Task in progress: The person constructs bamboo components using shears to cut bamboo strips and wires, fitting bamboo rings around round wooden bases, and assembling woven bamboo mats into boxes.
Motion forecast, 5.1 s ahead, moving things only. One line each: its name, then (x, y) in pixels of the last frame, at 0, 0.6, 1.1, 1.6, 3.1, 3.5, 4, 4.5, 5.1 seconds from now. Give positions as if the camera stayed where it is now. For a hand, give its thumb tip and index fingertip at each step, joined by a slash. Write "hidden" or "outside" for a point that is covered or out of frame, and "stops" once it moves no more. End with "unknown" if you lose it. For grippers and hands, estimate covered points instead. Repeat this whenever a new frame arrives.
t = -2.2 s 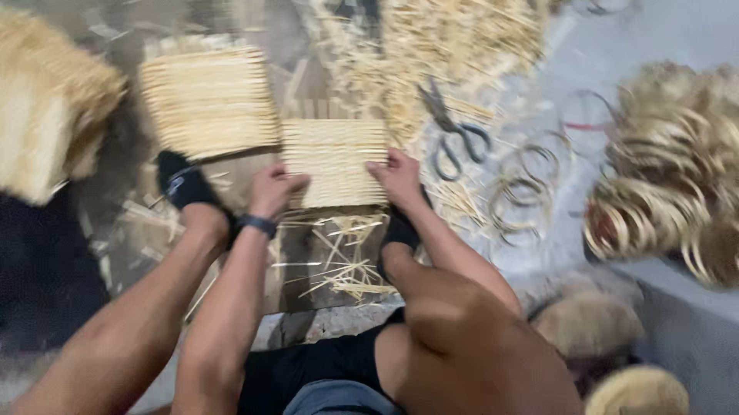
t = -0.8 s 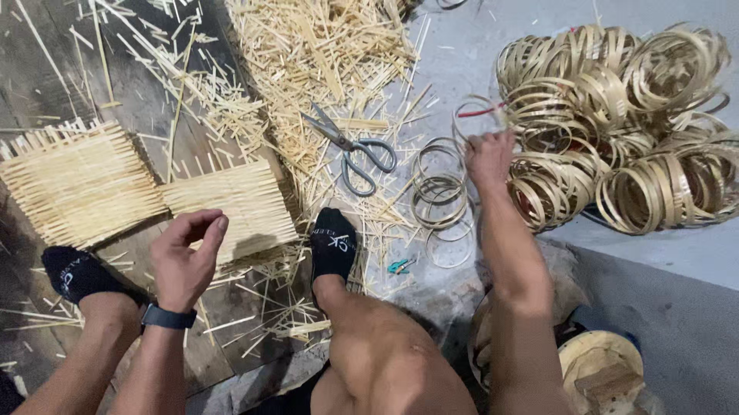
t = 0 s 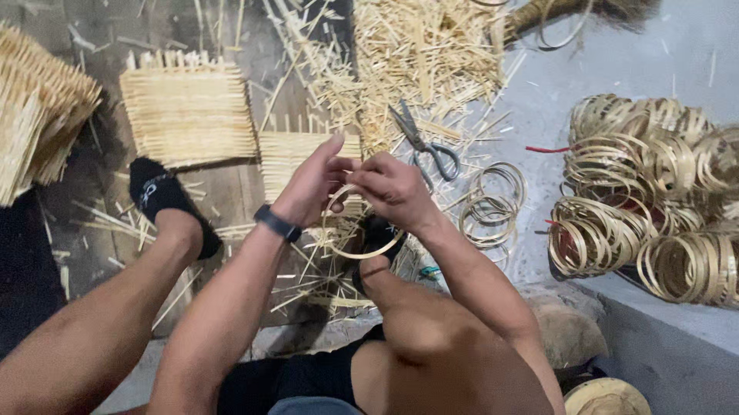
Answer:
woven bamboo mat: (294, 161) (294, 161) (294, 161) (294, 161) (294, 161) (294, 161) (334, 175) (328, 168) (325, 167)
thin bamboo ring: (364, 221) (313, 175) (315, 204) (309, 173) (311, 194) (320, 188) (325, 180) (319, 173) (319, 174)
left hand: (332, 139)/(353, 172) (273, 142)/(291, 156) (306, 143)/(298, 163) (286, 164)/(278, 158) (293, 179)/(286, 175) (321, 155)/(324, 146) (322, 144)/(322, 139) (321, 139)/(318, 139) (330, 155)/(326, 135)
right hand: (356, 182)/(353, 173) (384, 153)/(361, 164) (368, 159)/(365, 181) (347, 162)/(354, 158) (348, 179)/(355, 174) (317, 206)/(316, 218) (323, 206)/(322, 218) (349, 158)/(354, 162) (393, 131)/(404, 132)

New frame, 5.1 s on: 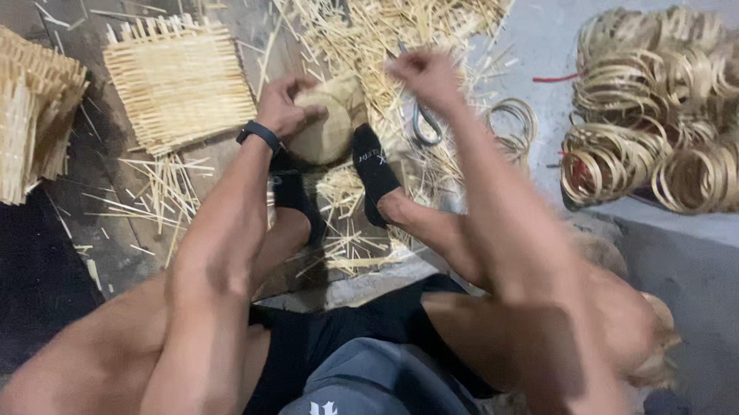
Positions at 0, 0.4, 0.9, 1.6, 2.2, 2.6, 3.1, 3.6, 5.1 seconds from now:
woven bamboo mat: (323, 121) (349, 81) (343, 20) (367, 37) (348, 41) (355, 41) (355, 40) (358, 45) hidden
metal shears: (425, 115) (425, 115) (425, 93) (409, 92) (404, 84) (409, 84) (409, 95) (398, 100) (428, 85)
round wooden mold block: (318, 144) (353, 105) (355, 44) (381, 54) (384, 53) (383, 52) (381, 52) (380, 62) (370, 73)
left hand: (326, 109)/(318, 86) (329, 149)/(323, 139) (340, 112)/(335, 78) (358, 121)/(339, 69) (345, 112)/(334, 75) (339, 119)/(352, 83) (366, 114)/(352, 79) (359, 123)/(361, 93) (336, 101)/(296, 73)
right hand: (391, 72)/(403, 72) (456, 105)/(463, 98) (426, 129)/(433, 117) (418, 116)/(435, 110) (407, 107)/(426, 87) (414, 111)/(436, 89) (412, 116)/(435, 94) (406, 114)/(423, 96) (428, 115)/(452, 99)

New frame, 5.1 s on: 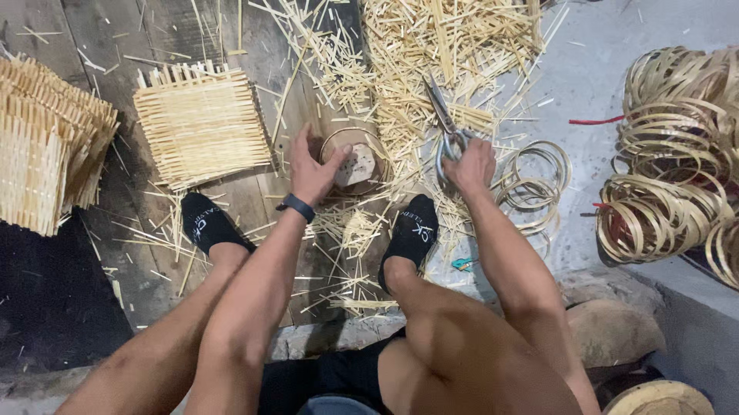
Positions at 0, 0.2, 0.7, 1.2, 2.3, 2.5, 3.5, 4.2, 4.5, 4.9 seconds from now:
woven bamboo mat: hidden hidden hidden hidden (239, 71) outside stops
round wooden mold block: (352, 164) (359, 173) (359, 173) (352, 163) (379, 180) (364, 183) (334, 145) (337, 141) (337, 141) hidden
woven bamboo mat: (202, 126) (202, 126) (202, 126) (202, 126) (202, 126) (202, 126) (152, 71) (162, 75) (165, 75) (278, 122)
small stack of woven bamboo mats: (202, 129) (202, 129) (202, 129) (202, 129) (202, 129) (202, 129) (152, 76) (171, 91) stops
left hand: (347, 153)/(310, 125) (336, 133)/(329, 125) (355, 141)/(355, 140) (336, 184)/(340, 185) (279, 98)/(281, 100) (303, 110)/(313, 105) (201, 106)/(189, 100) (163, 119)/(161, 122) (154, 117)/(152, 124) (231, 137)/(215, 121)
right hand: (446, 161)/(473, 146) (447, 169)/(469, 144) (386, 160)/(386, 156) (379, 175)/(380, 179) (417, 169)/(404, 166) (403, 167)/(389, 164) (369, 166)/(364, 173) (367, 169)/(361, 176) (370, 170)/(364, 176) (389, 148)/(374, 152)

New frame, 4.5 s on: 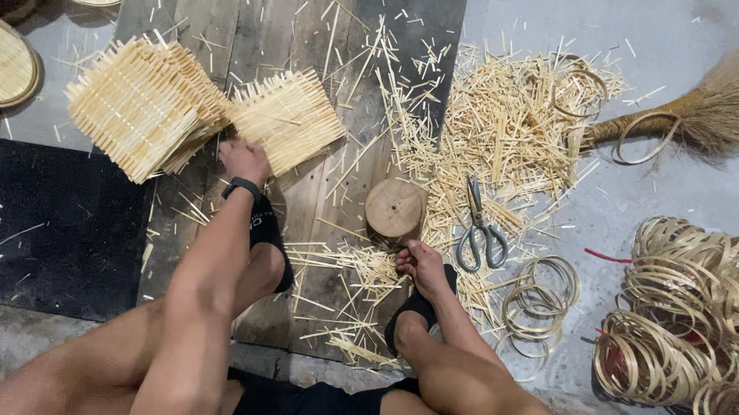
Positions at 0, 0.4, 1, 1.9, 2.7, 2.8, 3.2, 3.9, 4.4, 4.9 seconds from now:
woven bamboo mat: (288, 119) (373, 177) (392, 209) (408, 213) (398, 209) stops
thin bamboo ring: hidden (556, 279) (556, 279) (556, 279) (574, 255) (537, 234) (467, 255) (426, 254) (422, 197) (408, 233)
left hand: (254, 144)/(250, 149) (319, 177)/(309, 162) (359, 212)/(349, 200) (377, 245)/(374, 246) (428, 291)/(426, 292) (439, 264)/(434, 248) (447, 211)/(447, 203) (402, 159)/(401, 209) (381, 146)/(392, 161) (412, 167)/(402, 179)
right hand: (413, 242)/(405, 246) (438, 228)/(422, 228) (416, 228)/(419, 224) (415, 227)/(418, 223) (548, 273)/(553, 271) (533, 262)/(532, 260) (493, 240)/(502, 217) (403, 227)/(418, 216) (480, 168)/(452, 177) (448, 178)/(452, 205)

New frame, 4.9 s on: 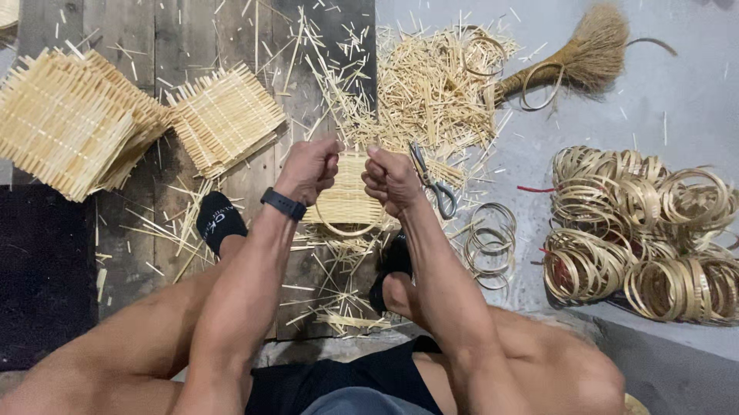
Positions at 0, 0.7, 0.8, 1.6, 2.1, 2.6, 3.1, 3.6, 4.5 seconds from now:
woven bamboo mat: (348, 194) (348, 194) (348, 194) (348, 194) (348, 194) (348, 194) (348, 194) (359, 167) (360, 169)
thin bamboo ring: (349, 202) (336, 199) (334, 192) (338, 188) (339, 186) (348, 178) (350, 183) stops
left hand: (339, 142)/(333, 154) (307, 185)/(304, 180) (305, 185)/(303, 180) (310, 187)/(304, 185) (312, 184)/(304, 181) (349, 158)/(349, 147) (349, 155)/(348, 152) stops
right hand: (372, 145)/(382, 169) (359, 190)/(365, 179) (360, 190)/(363, 179) (365, 184)/(370, 180) (369, 184)/(373, 179) (343, 197)/(338, 211) (345, 199)/(340, 215) (341, 205)/(340, 218) (332, 210)/(334, 206)

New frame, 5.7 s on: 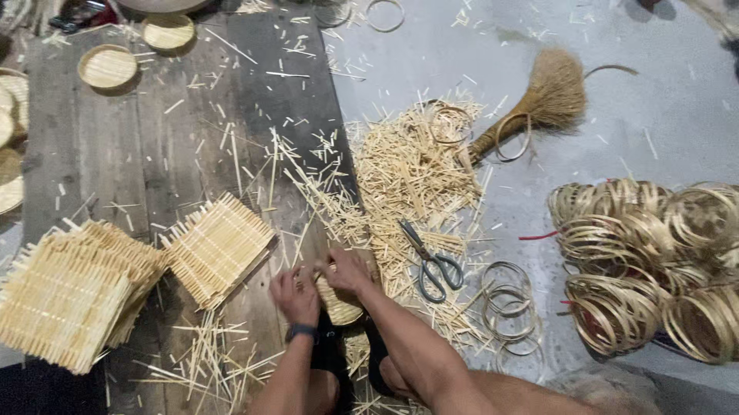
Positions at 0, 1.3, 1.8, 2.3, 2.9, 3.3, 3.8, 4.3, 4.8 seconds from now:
metal shears: (431, 262) (415, 262) (420, 279) (382, 276) (393, 273) (397, 273) (399, 280) (401, 283) (404, 293)
round wooden mold block: hidden (335, 295) (338, 287) (342, 280) (346, 285) (347, 278) (348, 281) (348, 287) (333, 288)
woven bamboo mat: (341, 294) (347, 272) (337, 256) (340, 248) (349, 248) (343, 252) (337, 261) (339, 265) (329, 261)
left hand: (315, 272)/(307, 275) (347, 307)/(322, 288) (351, 302)/(347, 270) (350, 295)/(336, 263) (345, 308)/(353, 272) (352, 294)/(332, 264) (350, 298)/(338, 265) (348, 306)/(342, 273) (351, 308)/(341, 281)
right hand: (317, 265)/(330, 260) (423, 282)/(434, 264) (424, 302)/(430, 291) (396, 290)/(409, 277) (405, 277)/(415, 269) (408, 279)/(413, 269) (413, 288)/(419, 279) (414, 300)/(423, 289) (409, 292)/(414, 284)

